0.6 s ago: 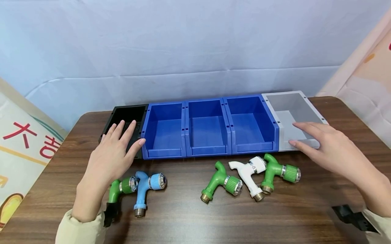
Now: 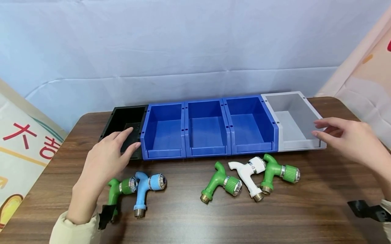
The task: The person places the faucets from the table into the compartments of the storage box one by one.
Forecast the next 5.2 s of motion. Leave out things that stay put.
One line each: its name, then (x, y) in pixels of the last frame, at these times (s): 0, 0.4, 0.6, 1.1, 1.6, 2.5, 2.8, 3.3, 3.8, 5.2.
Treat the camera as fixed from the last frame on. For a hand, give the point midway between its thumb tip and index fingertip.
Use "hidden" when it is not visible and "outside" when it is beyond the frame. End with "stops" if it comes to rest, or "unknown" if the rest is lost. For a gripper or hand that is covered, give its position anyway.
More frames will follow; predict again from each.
green faucet with chrome-capped knob: (117, 188) (117, 188) (117, 188) (117, 188) (117, 188) (119, 181) stops
left hand: (140, 136) (133, 145) (129, 148) (120, 158) (116, 175) (127, 170) (123, 175) (113, 190) (112, 193) (110, 196)
right hand: (318, 130) (331, 125) (333, 124) (329, 124) (328, 124) stops

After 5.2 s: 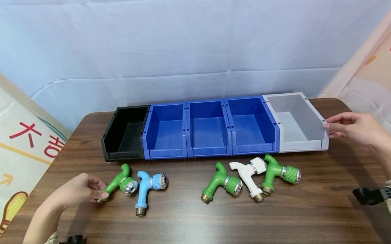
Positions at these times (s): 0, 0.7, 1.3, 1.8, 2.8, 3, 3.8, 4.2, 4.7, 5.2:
green faucet with chrome-capped knob: (120, 179) (117, 172) (120, 157) (121, 145) (125, 129) (126, 128) (128, 126) (130, 132) (133, 136) (133, 136)
left hand: (112, 195) (109, 188) (115, 174) (117, 162) (124, 143) (125, 142) (127, 138) stops

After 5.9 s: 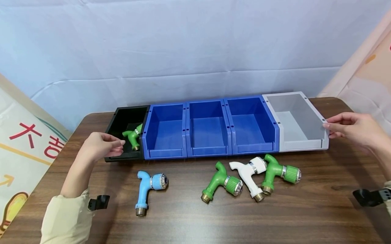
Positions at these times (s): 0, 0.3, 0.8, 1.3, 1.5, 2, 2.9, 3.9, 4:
left hand: (128, 143) (131, 146) (135, 159) (143, 170) (144, 171) (151, 167) (147, 186) (145, 194) (144, 195)

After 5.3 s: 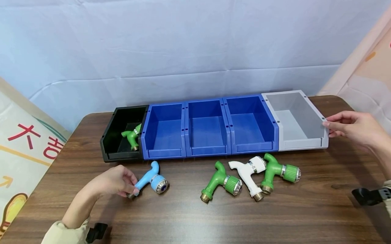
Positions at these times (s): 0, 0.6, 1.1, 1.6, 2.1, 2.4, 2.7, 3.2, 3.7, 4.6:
light blue faucet with chrome-capped knob: (150, 177) (150, 176) (148, 175) (145, 176) (140, 168) (142, 159) (143, 153) (146, 143) (154, 134) (158, 123)
left hand: (142, 191) (141, 191) (140, 190) (135, 191) (131, 186) (135, 178) (138, 172) (143, 161) (151, 150) (160, 137)

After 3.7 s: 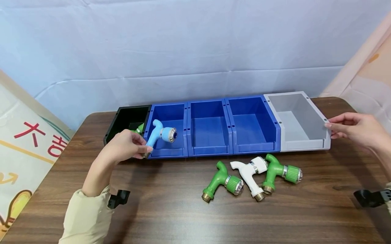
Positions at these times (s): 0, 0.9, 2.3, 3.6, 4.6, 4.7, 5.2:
light blue faucet with chrome-capped knob: (156, 134) (161, 122) (168, 135) stops
left hand: (153, 149) (162, 137) (163, 130) (169, 142) (158, 130) (156, 130) (142, 132)

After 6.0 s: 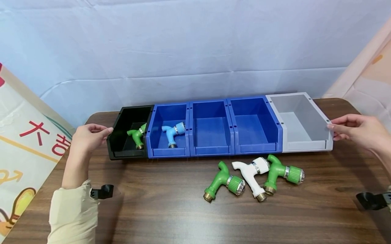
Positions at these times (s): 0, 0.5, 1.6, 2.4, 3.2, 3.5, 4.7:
left hand: (116, 130) (113, 132) (114, 138) stops
right hand: (331, 125) (333, 126) (331, 126) (329, 126) (332, 130) (324, 141) (303, 172)

